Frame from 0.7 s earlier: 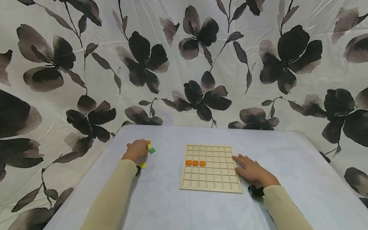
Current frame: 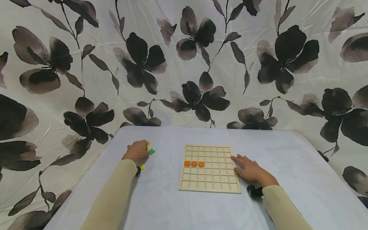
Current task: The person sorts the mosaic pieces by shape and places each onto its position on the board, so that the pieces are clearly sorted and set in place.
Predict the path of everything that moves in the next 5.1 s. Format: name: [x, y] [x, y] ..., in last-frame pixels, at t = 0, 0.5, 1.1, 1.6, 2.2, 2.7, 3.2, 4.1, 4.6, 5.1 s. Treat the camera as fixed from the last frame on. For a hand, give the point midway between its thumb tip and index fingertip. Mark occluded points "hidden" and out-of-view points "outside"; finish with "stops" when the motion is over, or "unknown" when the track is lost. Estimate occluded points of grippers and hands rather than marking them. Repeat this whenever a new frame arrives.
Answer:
orange round mosaic piece: hidden hidden [157, 148] [169, 149] [181, 153] [189, 155] [197, 158] [206, 162] [210, 163] [209, 164]
left hand: [142, 152] [143, 150] [153, 149] [164, 150] [177, 154] [185, 157] [193, 160] [202, 163] stops

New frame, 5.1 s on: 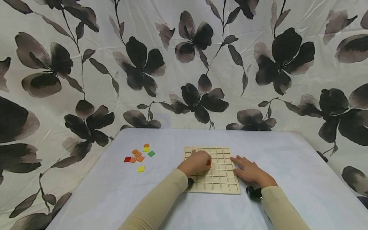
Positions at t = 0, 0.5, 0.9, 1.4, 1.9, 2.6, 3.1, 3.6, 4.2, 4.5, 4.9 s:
left hand: [204, 166] [199, 161] [192, 157] [181, 154] [167, 151] [149, 149] [139, 149] [133, 150] [131, 151] stops

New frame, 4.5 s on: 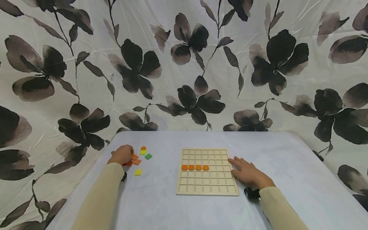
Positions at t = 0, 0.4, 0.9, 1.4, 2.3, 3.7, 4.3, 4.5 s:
orange round mosaic piece: hidden hidden [134, 148] [145, 149] [166, 150] [199, 161] [209, 165] [210, 166]
left hand: [127, 155] [127, 156] [132, 151] [141, 149] [162, 151] [195, 162] [204, 165] [204, 166]

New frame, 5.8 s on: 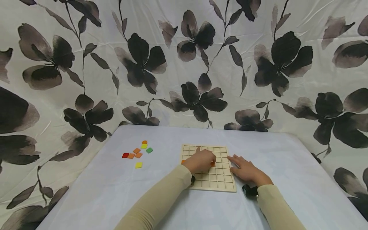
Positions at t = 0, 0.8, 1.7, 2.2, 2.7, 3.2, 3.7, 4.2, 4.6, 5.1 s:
left hand: [207, 164] [195, 157] [172, 148] [163, 147] [155, 145] [148, 144] [143, 142] stops

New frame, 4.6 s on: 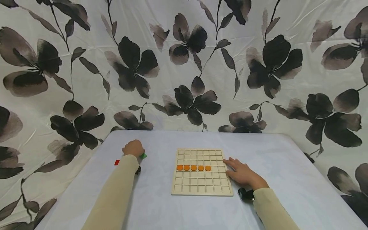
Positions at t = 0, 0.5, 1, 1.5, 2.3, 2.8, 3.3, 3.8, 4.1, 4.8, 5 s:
orange round mosaic piece: hidden hidden hidden hidden [178, 152] [186, 156] [194, 160] [200, 163] [204, 164] [211, 166] [212, 166]
left hand: [136, 150] [138, 148] [145, 145] [155, 147] [174, 153] [182, 158] [190, 164] [196, 165] [200, 166] [206, 167] [207, 167]

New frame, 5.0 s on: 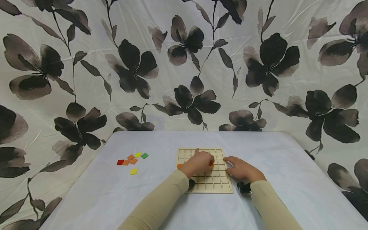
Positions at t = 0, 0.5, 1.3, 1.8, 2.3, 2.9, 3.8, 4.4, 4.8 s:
left hand: [207, 165] [210, 165] [211, 165] [211, 166] [209, 165] [196, 161] [172, 160] [153, 163] [143, 166]

